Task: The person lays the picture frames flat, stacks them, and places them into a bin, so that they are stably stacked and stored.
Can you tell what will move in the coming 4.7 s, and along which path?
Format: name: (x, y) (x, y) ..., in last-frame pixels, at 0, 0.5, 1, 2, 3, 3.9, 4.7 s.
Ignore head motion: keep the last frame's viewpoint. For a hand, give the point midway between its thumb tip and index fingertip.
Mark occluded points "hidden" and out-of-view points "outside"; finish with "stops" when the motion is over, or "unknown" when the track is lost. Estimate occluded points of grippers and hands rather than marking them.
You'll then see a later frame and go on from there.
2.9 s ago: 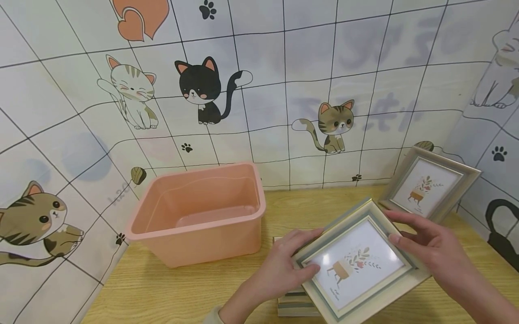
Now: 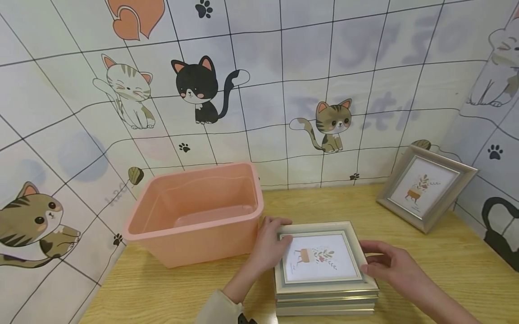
cream picture frame: (321, 257) (323, 259) (326, 268) stops
silver-gray picture frame: (424, 188) (424, 188) (424, 187) (424, 188) (356, 224) (335, 243) (336, 223)
left hand: (295, 231) (296, 234) (294, 234) (294, 227) (322, 205) (314, 211) (296, 211)
right hand: (364, 254) (367, 251) (449, 162) (458, 160) (393, 184) (368, 198) (380, 197)

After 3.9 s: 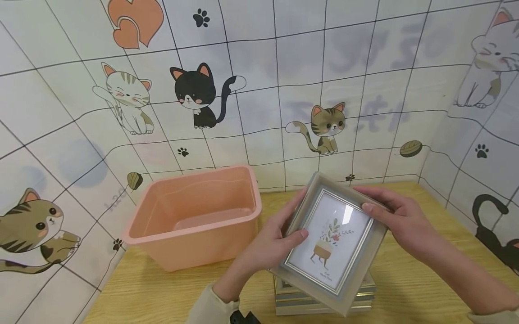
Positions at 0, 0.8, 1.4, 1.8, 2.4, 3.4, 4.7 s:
silver-gray picture frame: (332, 240) (332, 222) (330, 235) (323, 245) (321, 251) stops
pink plastic bin: (198, 217) (198, 217) (198, 217) (198, 217) (198, 217) (198, 217) (228, 207)
left hand: (311, 210) (294, 211) (292, 210) (290, 219) (292, 225) (187, 210) (186, 203)
right hand: (362, 197) (374, 196) (375, 231) (368, 247) (366, 249) (258, 186) (272, 185)

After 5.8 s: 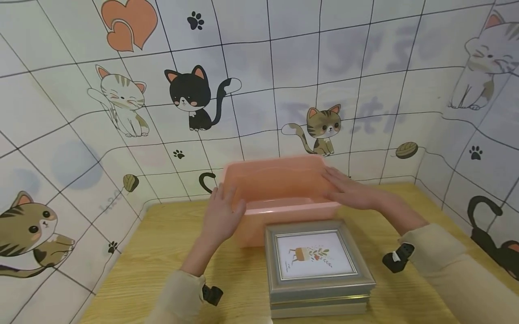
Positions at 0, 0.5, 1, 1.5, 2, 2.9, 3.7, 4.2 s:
silver-gray picture frame: (315, 255) (315, 255) (315, 255) (313, 255) (313, 255) (313, 256) (313, 266) hidden
stack of picture frames: (319, 302) (319, 302) (319, 302) (318, 303) (318, 304) (318, 304) (321, 316) hidden
left hand: (242, 193) (252, 189) (262, 232) (272, 249) (278, 250) (277, 255) (276, 261) unknown

